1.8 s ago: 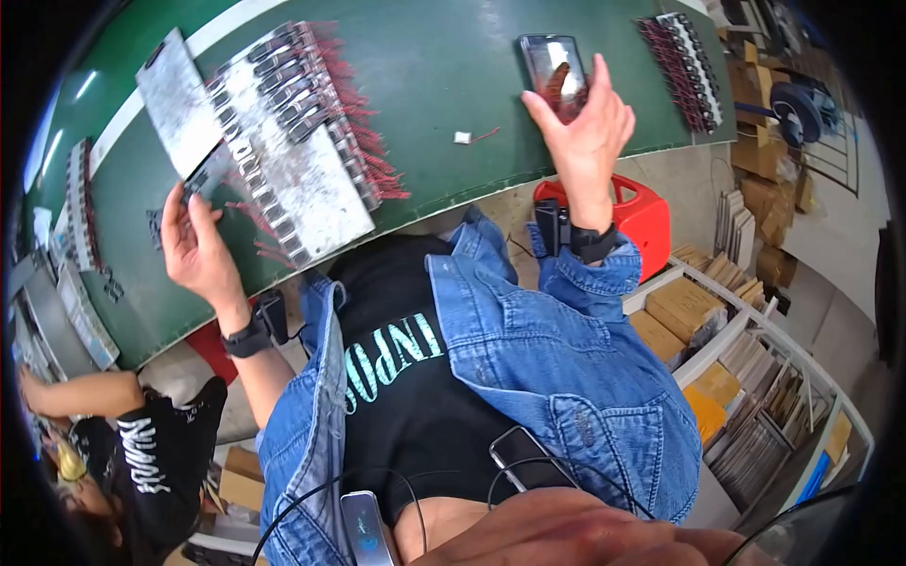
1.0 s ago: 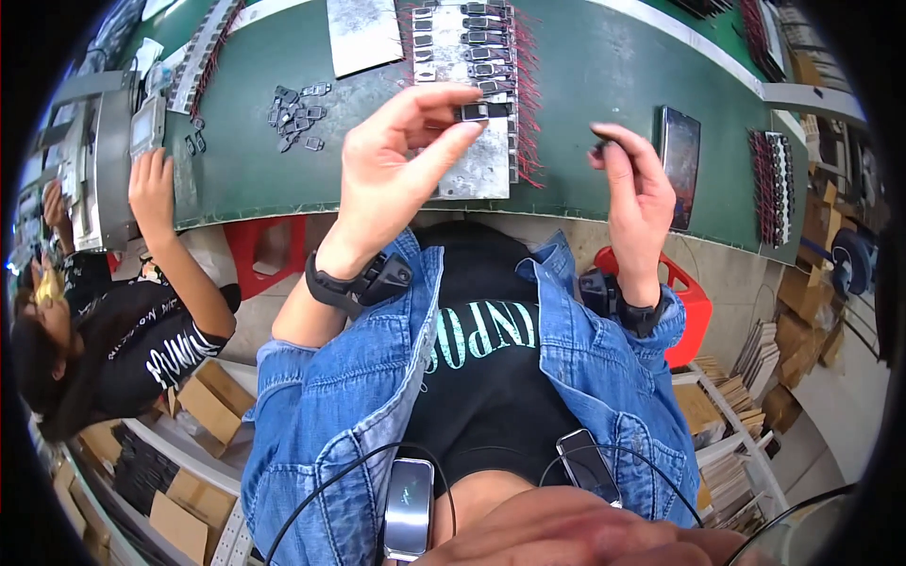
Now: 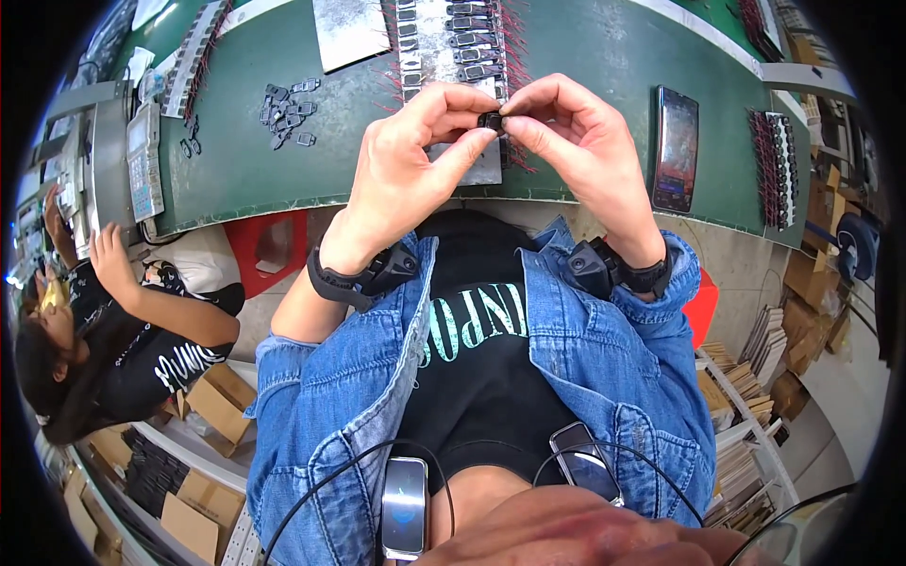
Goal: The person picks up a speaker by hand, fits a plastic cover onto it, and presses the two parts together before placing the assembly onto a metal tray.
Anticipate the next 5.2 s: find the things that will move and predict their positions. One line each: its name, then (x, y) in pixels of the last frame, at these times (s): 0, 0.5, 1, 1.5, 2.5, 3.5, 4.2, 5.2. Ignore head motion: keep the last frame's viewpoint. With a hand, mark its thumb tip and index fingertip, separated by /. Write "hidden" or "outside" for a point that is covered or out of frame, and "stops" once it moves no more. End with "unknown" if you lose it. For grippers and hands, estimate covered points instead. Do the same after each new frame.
small speaker with red wires: (493, 120) (502, 122) (499, 116) (506, 125) (487, 78) stops
black plastic cover: (487, 120) (497, 123) (494, 115) (504, 125) (480, 78) stops
small speaker with red wires: hidden hidden hidden hidden hidden (432, 170) (548, 135) (503, 92)
black plastic cover: (304, 139) (304, 139) (304, 139) (304, 139) (304, 139) hidden hidden (498, 92)
left hand: (486, 135)/(486, 103) (494, 138)/(494, 109) (481, 108)/(491, 101) (489, 126)/(491, 124) (458, 104)/(445, 93) (313, 146)/(318, 129) (314, 129)/(329, 104) (478, 93)/(486, 80)
right hand: (512, 130)/(506, 107) (519, 128)/(509, 100) (520, 129)/(511, 102) (519, 132)/(511, 112) (544, 137)/(535, 117) (446, 181)/(431, 168) (564, 128)/(544, 111) (519, 107)/(514, 83)

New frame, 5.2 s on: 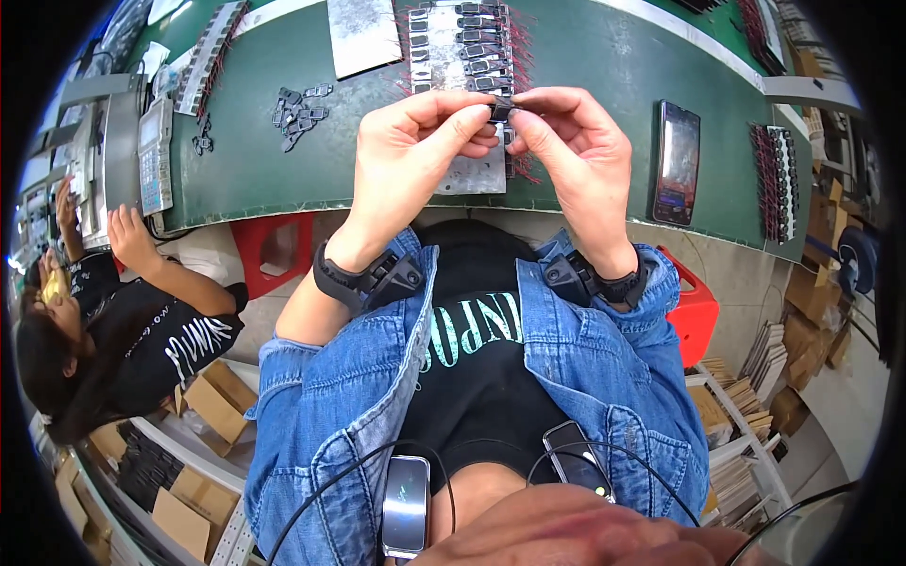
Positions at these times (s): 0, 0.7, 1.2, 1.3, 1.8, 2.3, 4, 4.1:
small speaker with red wires: (503, 110) (491, 118) (496, 129) (490, 141) (486, 121) (468, 117) stops
black plastic cover: (497, 110) (487, 118) (493, 129) (487, 141) (480, 121) (460, 118) stops
black plastic cover: hidden hidden hidden hidden hidden (311, 115) (330, 113) (332, 112)
left hand: (480, 111)/(489, 97) (475, 119)/(486, 104) (485, 135)/(489, 116) (485, 147)/(488, 126) (427, 134)/(427, 117) (297, 128)/(311, 165) (327, 117)/(323, 107) (329, 116)/(325, 105)
right hand: (518, 125)/(515, 101) (514, 121)/(513, 100) (506, 140)/(503, 109) (505, 150)/(502, 123) (504, 129)/(506, 117) (790, 461)/(753, 478) (822, 438)/(794, 458) (827, 428)/(797, 451)

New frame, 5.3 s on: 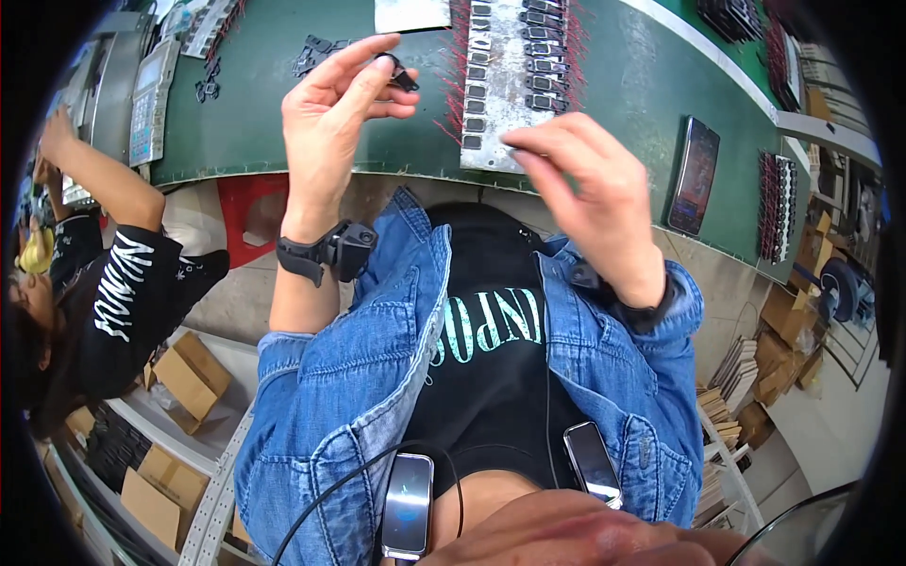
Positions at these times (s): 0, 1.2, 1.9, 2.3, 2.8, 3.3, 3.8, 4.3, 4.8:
small speaker with red wires: (473, 141) (493, 141) (485, 142) (491, 146) (550, 106) (545, 96) (569, 104) (587, 116) (538, 115)
black plastic cover: (398, 74) (441, 65) (439, 62) (455, 64) (477, 67) (530, 92) (533, 103) (533, 102) (532, 114)
left hand: (386, 63)/(396, 40) (433, 77)/(436, 50) (432, 77)/(436, 50) unknown
right hand: (529, 165)/(520, 145) (504, 155)/(499, 134) (500, 156)/(487, 134) (504, 159)/(495, 138) (570, 119)/(557, 100) (563, 107)/(558, 81) (584, 108)/(573, 88) (606, 113)/(595, 96) (553, 121)/(553, 105)

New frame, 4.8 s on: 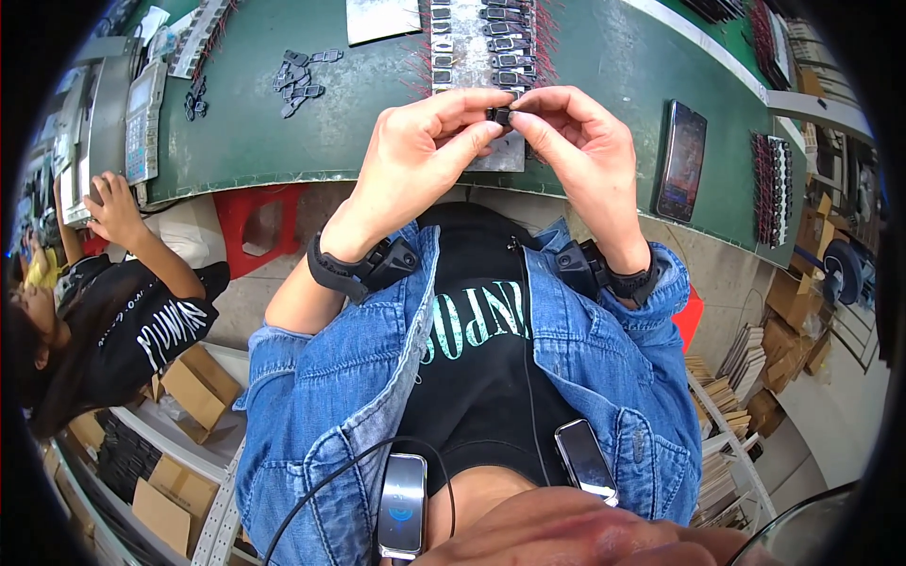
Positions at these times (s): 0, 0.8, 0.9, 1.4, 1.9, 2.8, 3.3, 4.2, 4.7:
small speaker with red wires: (503, 116) (516, 130) (516, 133) (511, 154) (515, 120) (537, 90) stops
black plastic cover: (497, 116) (510, 128) (510, 131) (507, 153) (510, 123) (530, 89) stops
small speaker with red wires: (446, 129) (446, 129) (446, 129) (446, 129) (446, 129) (469, 134) (481, 122) (525, 104) (529, 112)
black plastic cover: (327, 55) (327, 55) (327, 55) (327, 55) (327, 55) (340, 50) (357, 30) (520, 104) (523, 111)
left hand: (491, 128)/(502, 98) (501, 140)/(512, 110) (501, 139)/(513, 112) (494, 150)/(502, 127) (425, 123)/(434, 101) (329, 63)/(332, 49) (354, 48)/(361, 29) (504, 103)/(518, 92) (505, 109)/(518, 102)
right hand: (521, 121)/(521, 104) (531, 131)/(528, 114) (531, 133)/(531, 110) (521, 158)/(525, 133) (533, 123)/(532, 108) (487, 145)/(481, 126) (506, 138)/(490, 114) (542, 113)/(541, 95) (547, 115)/(546, 105)

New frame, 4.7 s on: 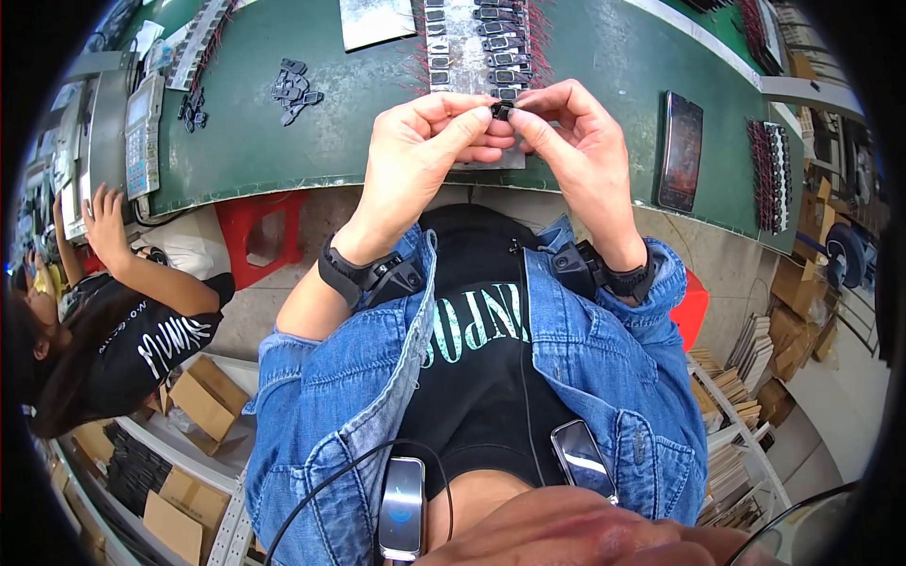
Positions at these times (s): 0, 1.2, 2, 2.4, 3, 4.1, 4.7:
small speaker with red wires: (504, 110) (492, 134) stops
black plastic cover: (500, 110) (490, 134) stops
left hand: (482, 110)/(495, 102) (478, 138)/(485, 130) (457, 143)/(444, 139) (497, 142)/(479, 139) (400, 110)/(409, 107) (382, 122)/(387, 133) (354, 116)/(362, 126)
right hand: (523, 112)/(522, 103) (506, 140)/(503, 122) (598, 133)/(585, 152) (583, 233)/(571, 248) (536, 221)/(519, 220) (747, 555)/(755, 565) (778, 508)/(793, 539)

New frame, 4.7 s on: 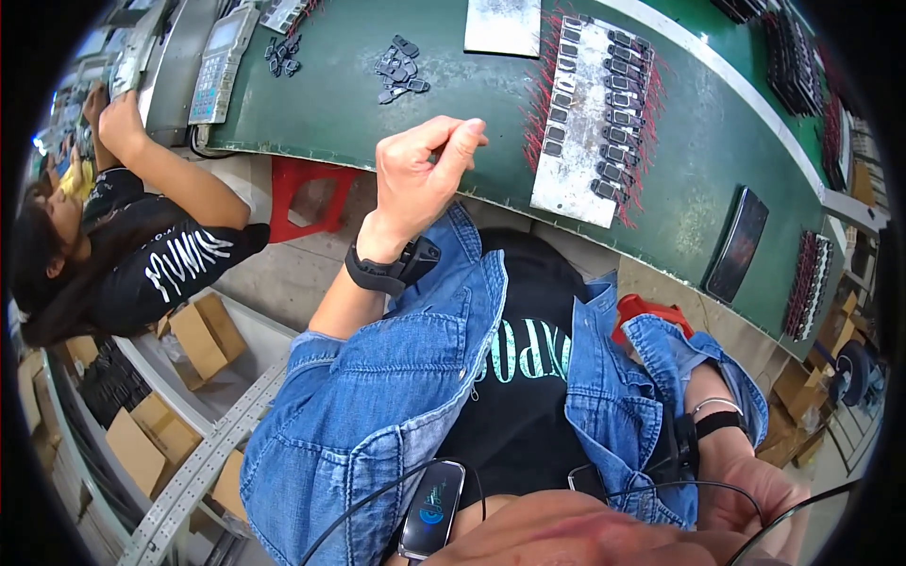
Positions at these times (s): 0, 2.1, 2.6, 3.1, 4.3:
black plastic cover: (416, 86) (416, 86) (416, 86) (416, 86) (500, 169)
left hand: (482, 126)/(482, 138) (457, 123)/(459, 135) (400, 99)/(416, 112) (418, 102)/(376, 29) (489, 168)/(493, 152)

